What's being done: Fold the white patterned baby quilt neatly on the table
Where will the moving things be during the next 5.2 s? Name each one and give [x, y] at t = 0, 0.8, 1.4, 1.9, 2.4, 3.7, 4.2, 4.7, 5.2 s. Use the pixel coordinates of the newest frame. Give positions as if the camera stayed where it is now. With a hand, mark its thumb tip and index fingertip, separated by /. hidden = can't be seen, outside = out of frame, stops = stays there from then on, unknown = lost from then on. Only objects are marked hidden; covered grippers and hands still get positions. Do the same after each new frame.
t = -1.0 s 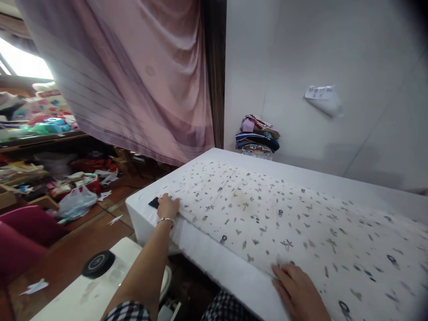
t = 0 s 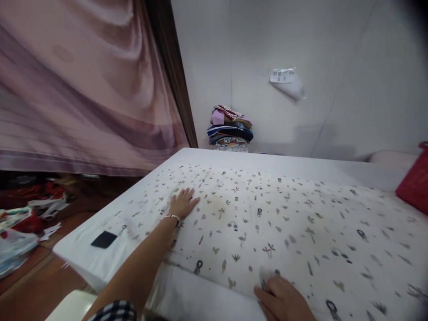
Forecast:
white patterned baby quilt: [261, 227] [252, 222] [258, 213] [265, 220] [249, 220] [257, 217] [252, 221] [253, 221] [282, 236]
left hand: [197, 198]/[194, 190] [279, 307]/[287, 271] [275, 309]/[287, 293] [272, 295]/[274, 296] [256, 290]/[266, 295] [103, 226]/[98, 236] [99, 223]/[96, 227] unknown
right hand: [264, 298]/[257, 298] [343, 314]/[332, 313] outside unknown

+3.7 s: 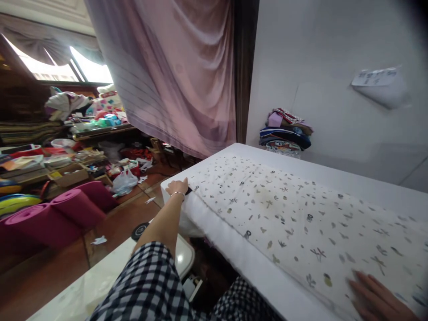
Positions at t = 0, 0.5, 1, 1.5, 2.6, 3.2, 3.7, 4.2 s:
white patterned baby quilt: [301, 218] [300, 216] [300, 216] [337, 235] [386, 260] [375, 258] outside outside

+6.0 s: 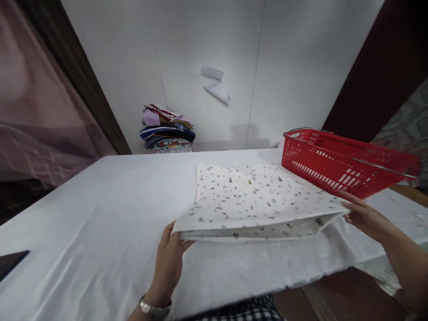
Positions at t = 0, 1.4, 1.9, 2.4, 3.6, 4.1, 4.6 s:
white patterned baby quilt: [254, 198] [230, 166] [221, 132] [210, 192] [219, 202] [215, 204] [215, 202]
right hand: [340, 205]/[337, 194] [293, 133]/[292, 138] unknown

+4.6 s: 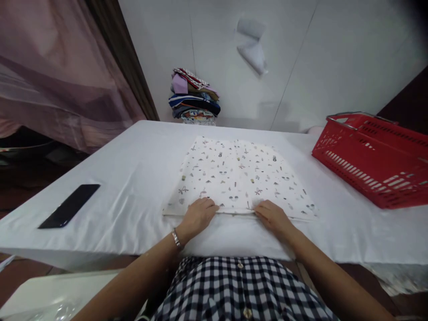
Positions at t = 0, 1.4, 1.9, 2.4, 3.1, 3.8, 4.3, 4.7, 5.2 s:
white patterned baby quilt: [237, 176] hidden [231, 182] [235, 176] [236, 182] stops

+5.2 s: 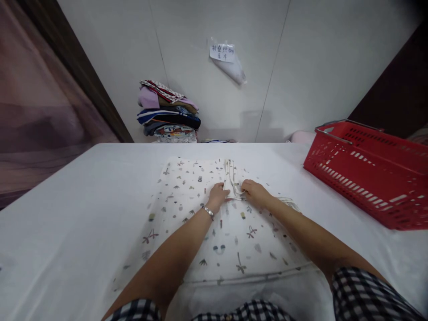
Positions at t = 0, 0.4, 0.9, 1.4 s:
left hand: [232, 190]/[226, 183] [232, 190]/[226, 184] [231, 189]/[225, 184] [247, 175]/[239, 168]
right hand: [248, 192]/[242, 194] [240, 195]/[239, 194] [238, 188]/[240, 191] [272, 153]/[271, 154]

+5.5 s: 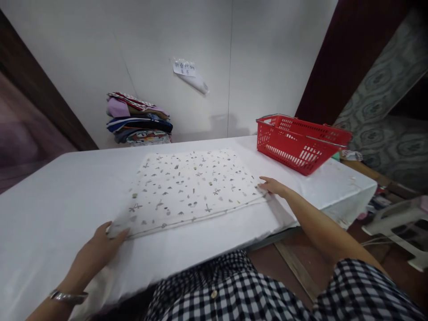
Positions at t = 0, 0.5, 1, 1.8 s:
right hand: [259, 184]/[259, 178] [266, 188]/[265, 182] [266, 192]/[261, 192] [269, 202]/[264, 198]

